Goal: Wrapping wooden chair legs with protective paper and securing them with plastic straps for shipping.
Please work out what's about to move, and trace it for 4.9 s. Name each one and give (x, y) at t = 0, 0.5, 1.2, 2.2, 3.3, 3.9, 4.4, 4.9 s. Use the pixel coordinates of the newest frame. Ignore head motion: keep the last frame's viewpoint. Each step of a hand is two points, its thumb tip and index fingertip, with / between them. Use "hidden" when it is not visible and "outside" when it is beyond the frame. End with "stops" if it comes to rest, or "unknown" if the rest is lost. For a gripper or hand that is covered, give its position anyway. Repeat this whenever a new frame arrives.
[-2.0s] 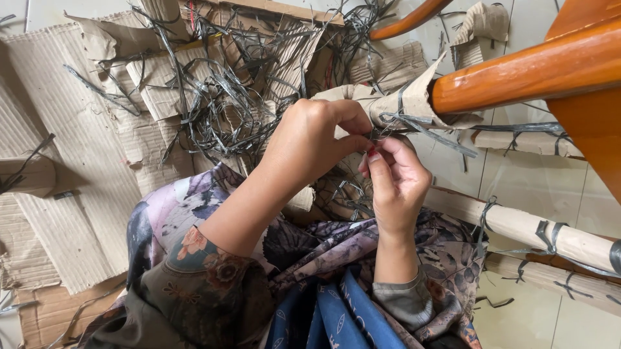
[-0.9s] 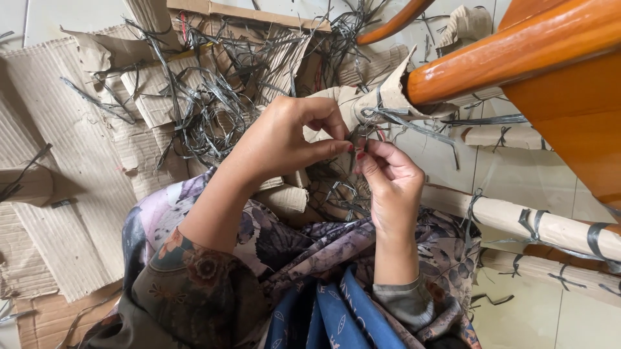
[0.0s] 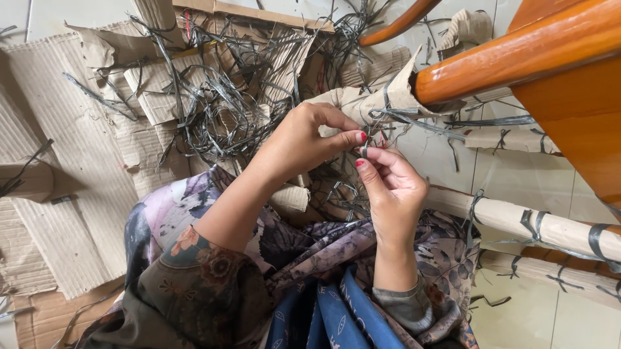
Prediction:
left hand: (360, 140)/(361, 136) (361, 140)/(365, 131) (367, 141)/(372, 138) (367, 147)/(368, 140) (354, 144)/(358, 142) (348, 147)/(354, 144) (337, 148)/(340, 147) (331, 151)/(335, 149)
right hand: (359, 161)/(364, 154) (332, 166)/(332, 167) (370, 152)/(352, 157) (384, 139)/(371, 154) (366, 151)/(366, 142) (361, 151)/(363, 146) (348, 151)/(353, 149) (346, 148)/(348, 143)

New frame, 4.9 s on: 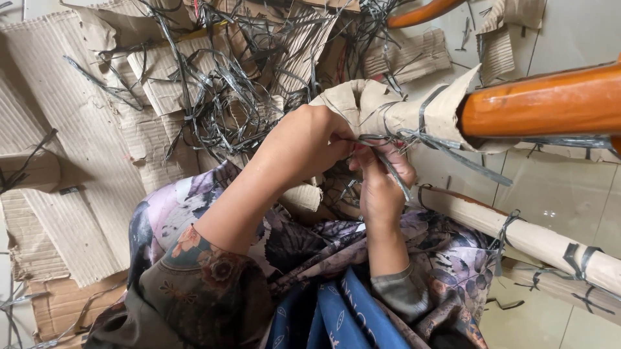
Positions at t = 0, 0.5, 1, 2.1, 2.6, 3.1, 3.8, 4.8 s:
grey plastic tying strap: (378, 153) (379, 153) (380, 152) (382, 143) (374, 140) (378, 145) (390, 138) (378, 163)
left hand: (345, 150)/(349, 146) (343, 161)/(347, 161) (346, 164)/(351, 155) (374, 147)/(367, 136) (368, 145)/(368, 133) (362, 151)/(376, 136) (373, 137)/(377, 126) (382, 137)/(353, 98)
right hand: (361, 145)/(363, 139) (363, 145)/(365, 139) (363, 148)/(362, 143) (374, 144)/(374, 145) (379, 149)/(407, 142) (374, 145)/(399, 139) (370, 153)/(391, 146) (357, 186)/(357, 188)

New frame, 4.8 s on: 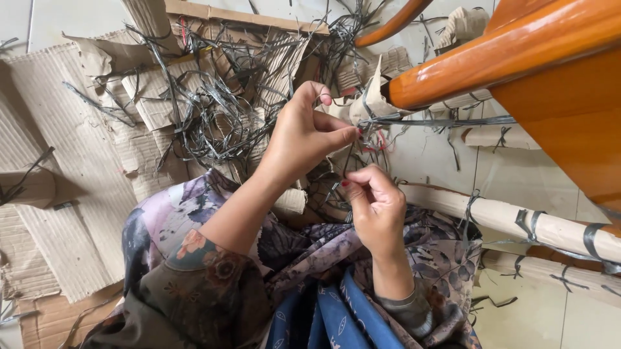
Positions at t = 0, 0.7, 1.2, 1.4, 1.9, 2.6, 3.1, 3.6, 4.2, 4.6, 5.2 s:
wooden cabinet with curved legs, partly wrapped in cardboard: (558, 82) (558, 82) (558, 82) (558, 82) outside (509, 18) outside outside outside outside outside
grey plastic tying strap: (353, 145) (483, 197) stops
left hand: (358, 132)/(331, 101) (288, 121)/(273, 97) (325, 152)/(308, 119) (421, 155)/(399, 93) (414, 87)/(404, 88) (452, 153)/(440, 155) (442, 156)/(431, 161) (410, 175)/(442, 117) outside outside outside
right hand: (341, 178)/(341, 181) (371, 247)/(363, 233) (423, 228)/(427, 223) (413, 203)/(440, 187) (410, 153)/(438, 148) (467, 147)/(471, 157) (473, 141)/(467, 141) (467, 149)/(491, 145) (460, 184)/(468, 199) (525, 237)/(542, 263) outside

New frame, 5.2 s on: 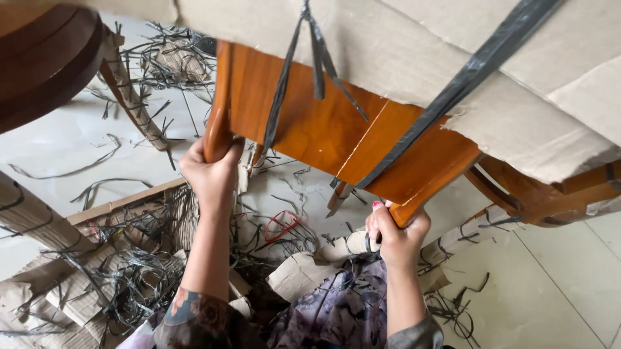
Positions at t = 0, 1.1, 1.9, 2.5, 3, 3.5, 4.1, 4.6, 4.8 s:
wooden cabinet with curved legs, partly wrapped in cardboard: (369, 82) (338, 99) (299, 120) (326, 48) stops
left hand: (239, 139)/(229, 143) (238, 177)/(231, 193) (186, 166)/(182, 185) (180, 251)/(146, 237) (191, 255)/(188, 246) (195, 263)/(192, 254) (234, 249)/(238, 241) (279, 279)/(282, 270) (293, 290)/(292, 285)
right hand: (379, 201)/(384, 208) (386, 173)/(390, 174) (342, 187)/(349, 183) (271, 262)/(273, 264) (226, 262)/(220, 260) (340, 242)/(339, 241) (338, 240)/(343, 246) (375, 292)/(376, 279) (404, 306)/(403, 296)

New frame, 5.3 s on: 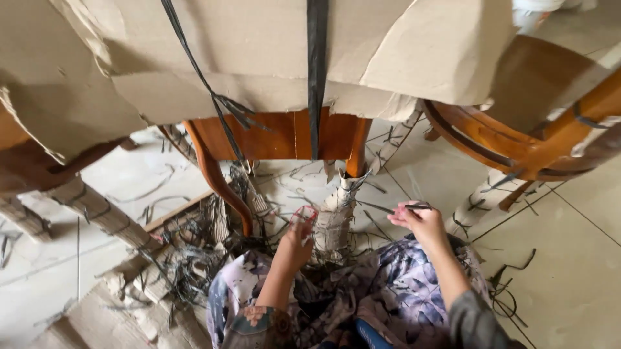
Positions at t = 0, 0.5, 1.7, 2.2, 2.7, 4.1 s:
grey plastic tying strap: (380, 207) (368, 201) (356, 209) (340, 208) (339, 210) (350, 211)
left hand: (311, 242)/(310, 229) (311, 202)/(310, 192) (328, 215)/(330, 213) (329, 211)/(322, 205) (326, 220)/(329, 219) (344, 215)/(348, 216)
right hand: (404, 209)/(400, 205) (382, 207)/(383, 206) (362, 212)/(362, 211) (335, 210)/(345, 210) (337, 208)/(349, 215) (353, 222)/(351, 216)

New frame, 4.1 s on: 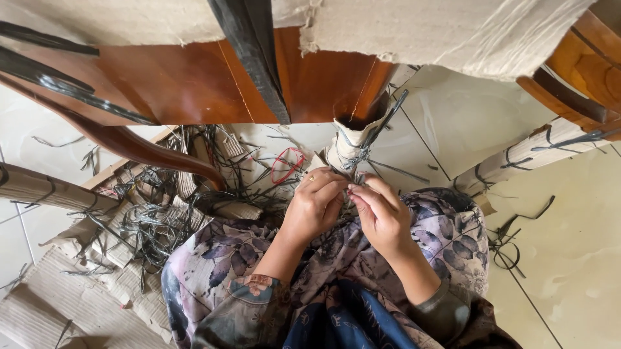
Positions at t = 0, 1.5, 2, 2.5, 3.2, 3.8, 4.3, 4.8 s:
left hand: (343, 184)/(348, 185) (342, 187)/(337, 190) (334, 180)/(332, 177) (317, 184)/(321, 190) (299, 170)/(314, 187) (333, 175)/(342, 178) (345, 180)/(348, 175) (341, 181)/(344, 177)
right hand: (354, 193)/(351, 185) (374, 199)/(371, 194) (346, 193)/(339, 193) (349, 189)/(344, 193) (362, 180)/(354, 180) (373, 183)/(366, 179) (340, 203)/(337, 203) (355, 181)/(354, 173)

